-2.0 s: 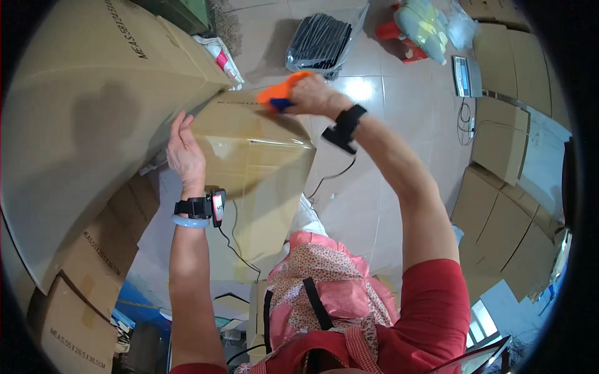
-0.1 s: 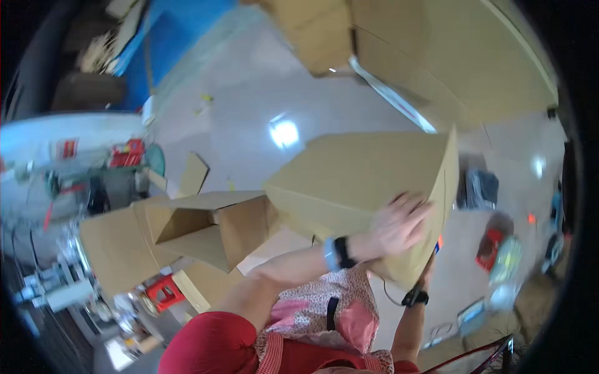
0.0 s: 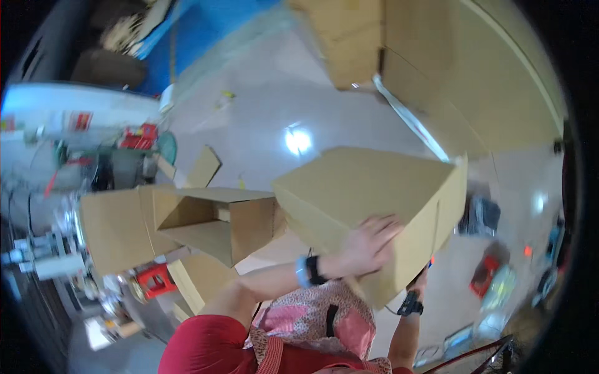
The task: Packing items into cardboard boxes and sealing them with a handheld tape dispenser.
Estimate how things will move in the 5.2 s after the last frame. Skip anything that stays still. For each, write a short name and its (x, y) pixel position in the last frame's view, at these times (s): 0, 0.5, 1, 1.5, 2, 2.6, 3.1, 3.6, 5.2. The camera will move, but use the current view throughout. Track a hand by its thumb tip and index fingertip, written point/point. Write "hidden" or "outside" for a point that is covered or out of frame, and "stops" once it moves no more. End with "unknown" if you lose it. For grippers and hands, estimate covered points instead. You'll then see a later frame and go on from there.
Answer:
orange and blue tape dispenser: (430, 264) (413, 267) (397, 270) (324, 310) (255, 297) (215, 262) (221, 270) (204, 261) (246, 358)
empty cardboard box with taped bottom: (370, 215) (372, 181) (322, 216) stops
flat rectangular cardboard sheet: (203, 168) (203, 168) (203, 168) (203, 168) (203, 168) (203, 168) (203, 168) (219, 175) (196, 277)
left hand: (389, 246)/(400, 224) (316, 341)/(307, 326) (294, 353)/(294, 346) (286, 370)/(289, 367) (232, 328)/(235, 327) (183, 244)/(183, 244) (190, 213)/(193, 217) (172, 206)/(175, 209) (93, 309)/(90, 310)
right hand: (428, 257)/(418, 250) (476, 283)/(467, 282) (394, 265)/(389, 270) (318, 309)/(326, 309) (252, 302)/(265, 299) (212, 266)/(219, 272) (216, 269)/(221, 273) (198, 263)/(205, 268) (243, 359)/(244, 356)

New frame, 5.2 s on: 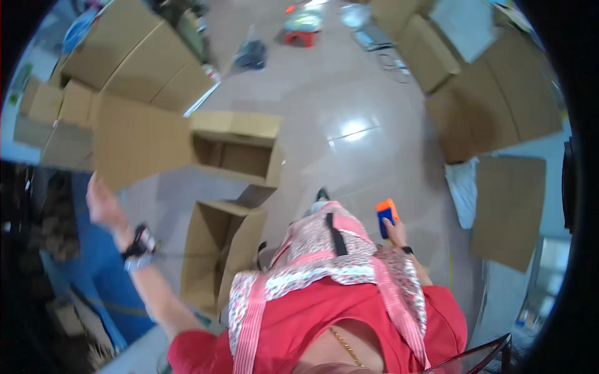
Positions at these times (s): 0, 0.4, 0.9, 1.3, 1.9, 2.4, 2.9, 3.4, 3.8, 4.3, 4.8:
orange and blue tape dispenser: (387, 217) (399, 204) (393, 164) (387, 151) (394, 103) (377, 50) (395, 82) (424, 65) (414, 54) (420, 74) (421, 108)
flat rectangular cardboard sheet: (140, 138) (175, 106) (208, 137) (232, 148) hidden hidden hidden hidden hidden hidden hidden
left hand: (100, 186)/(96, 177) (123, 129)/(120, 125) (157, 151)/(155, 149) (195, 157)/(188, 154) (309, 64)/(308, 64) (312, 36)/(311, 38) (333, 24)/(331, 26) (371, 50)/(365, 59) (386, 85)/(380, 89) (388, 40)/(384, 42) (428, 43)/(432, 41)
right hand: (386, 218)/(389, 223) (397, 203)/(402, 208) (392, 161)/(397, 167) (385, 148)/(392, 158) (391, 94)/(391, 102) (375, 45)/(378, 52) (394, 77)/(395, 84) (422, 60)/(422, 64) (417, 51)/(417, 54) (420, 73)/(422, 76) (418, 107)/(420, 111)

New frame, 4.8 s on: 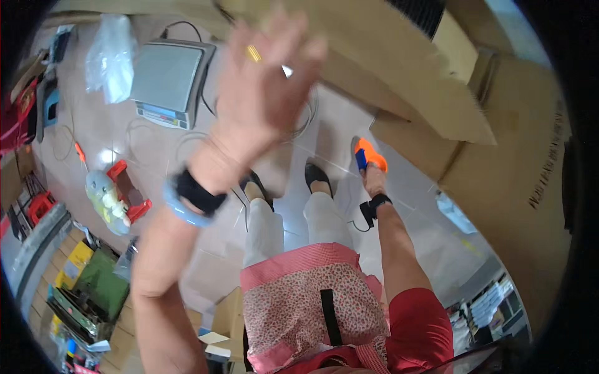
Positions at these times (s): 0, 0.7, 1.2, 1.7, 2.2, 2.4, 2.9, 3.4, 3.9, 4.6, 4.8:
cardboard box filled with black items: (393, 47) (393, 47) outside outside outside outside (296, 71) (316, 246) (342, 313) (166, 312) (79, 290)
left hand: (301, 82)/(315, 50) outside outside/(154, 0) outside outside/(141, 3) outside (131, 5)/(122, 7) (119, 96)/(103, 96) (196, 309)/(174, 294) (97, 283)/(97, 280) (67, 261)/(69, 260)
right hand: (361, 172)/(368, 170) (410, 192)/(408, 185) (432, 64)/(429, 57) (479, 114)/(482, 117) (465, 132)/(465, 142) (455, 174)/(453, 186) (403, 288)/(394, 282) (356, 355)/(351, 357) (368, 359)/(365, 362) (371, 349)/(378, 350) outside

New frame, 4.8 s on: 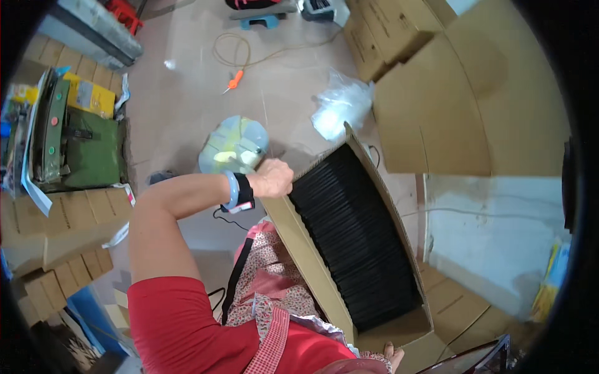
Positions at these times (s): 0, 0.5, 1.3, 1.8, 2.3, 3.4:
cardboard box filled with black items: (354, 241) (266, 85) (226, 67) (226, 67) (226, 67) (237, 55)
left hand: (288, 184)/(279, 181) (194, 75)/(190, 77) (184, 145)/(183, 150) (259, 270)/(261, 272) (267, 280)/(269, 277) (172, 89)/(169, 90)
right hand: (383, 332)/(381, 340) (387, 185)/(393, 198) (344, 70)/(348, 76) (344, 154)/(341, 158) (319, 106)/(319, 107) (318, 65)/(324, 71)

